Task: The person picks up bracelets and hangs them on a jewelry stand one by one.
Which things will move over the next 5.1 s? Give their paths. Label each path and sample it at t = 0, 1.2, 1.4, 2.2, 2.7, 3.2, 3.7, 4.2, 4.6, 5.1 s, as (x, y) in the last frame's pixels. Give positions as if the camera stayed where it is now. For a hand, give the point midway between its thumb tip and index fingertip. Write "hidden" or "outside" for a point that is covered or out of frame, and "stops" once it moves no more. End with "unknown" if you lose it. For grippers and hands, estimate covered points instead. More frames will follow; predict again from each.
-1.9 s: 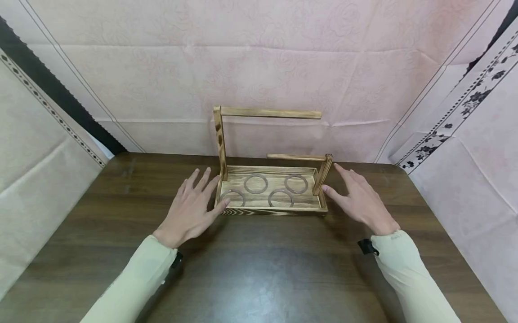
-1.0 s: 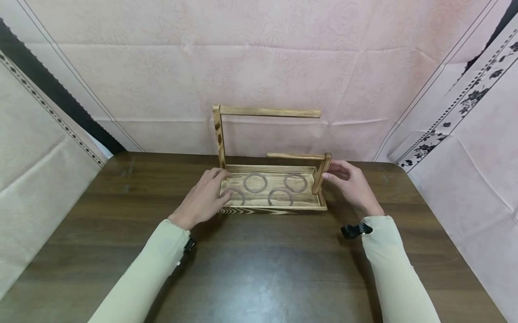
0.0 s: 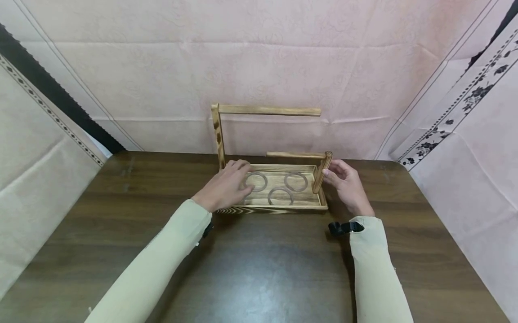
left hand: (253, 178) (279, 178) (283, 177) (293, 181) (299, 183) (302, 182) (302, 183) stops

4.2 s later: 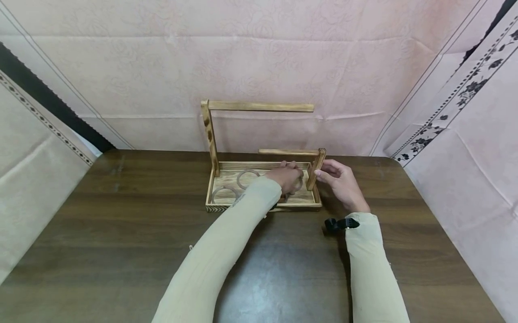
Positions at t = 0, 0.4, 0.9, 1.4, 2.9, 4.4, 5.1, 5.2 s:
pale pink bangle: (292, 180) (293, 180) (293, 182) (292, 183) (284, 182) (278, 182) (274, 182) (273, 182)
left hand: (297, 185) (298, 182) (297, 184) (298, 182) (290, 185) (285, 188) (277, 185) (277, 184)

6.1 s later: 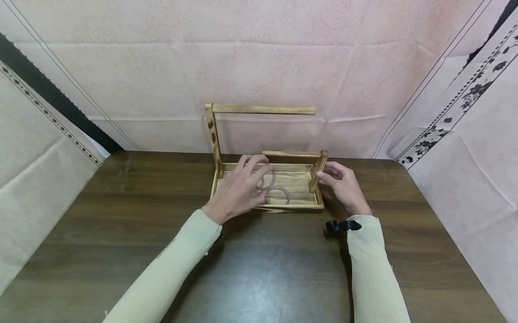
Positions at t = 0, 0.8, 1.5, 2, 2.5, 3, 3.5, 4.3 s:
pale pink bangle: (265, 179) (262, 169) (265, 166) (267, 166) (270, 165) (273, 165) (277, 164) (283, 165)
left hand: (270, 178) (265, 169) (268, 166) (270, 165) (274, 165) (277, 165) (281, 165) (287, 164)

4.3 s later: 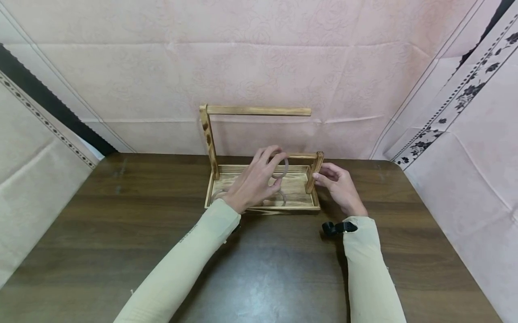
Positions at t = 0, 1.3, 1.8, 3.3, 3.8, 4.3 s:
pale pink bangle: (279, 166) (290, 165) (294, 165) (305, 166) stops
left hand: (283, 166) (295, 166) (297, 166) (309, 168) stops

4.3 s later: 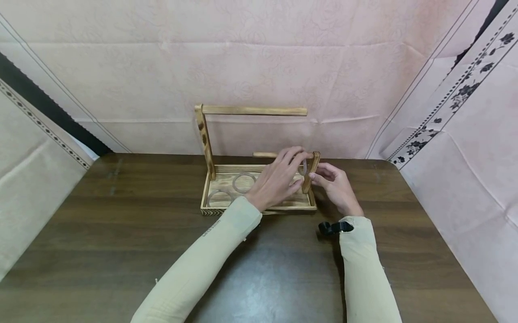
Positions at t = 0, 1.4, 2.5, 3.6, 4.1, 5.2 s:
left hand: (305, 167) (287, 180) (276, 193) (275, 199) (277, 200) (272, 203)

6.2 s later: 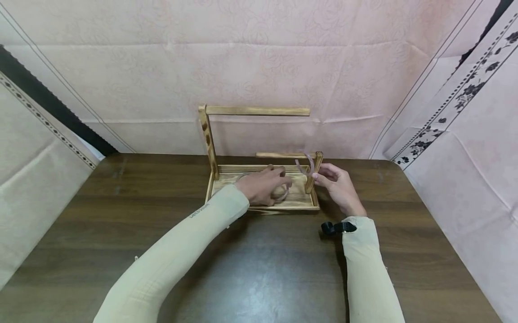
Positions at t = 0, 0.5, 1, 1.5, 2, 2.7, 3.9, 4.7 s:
pale pink bangle: (277, 193) (279, 192) (279, 191) (279, 190) (276, 189) (273, 189) (265, 180) (260, 173)
left hand: (280, 195) (286, 191) (284, 192) (284, 194) (282, 193) (279, 192) (270, 184) (263, 176)

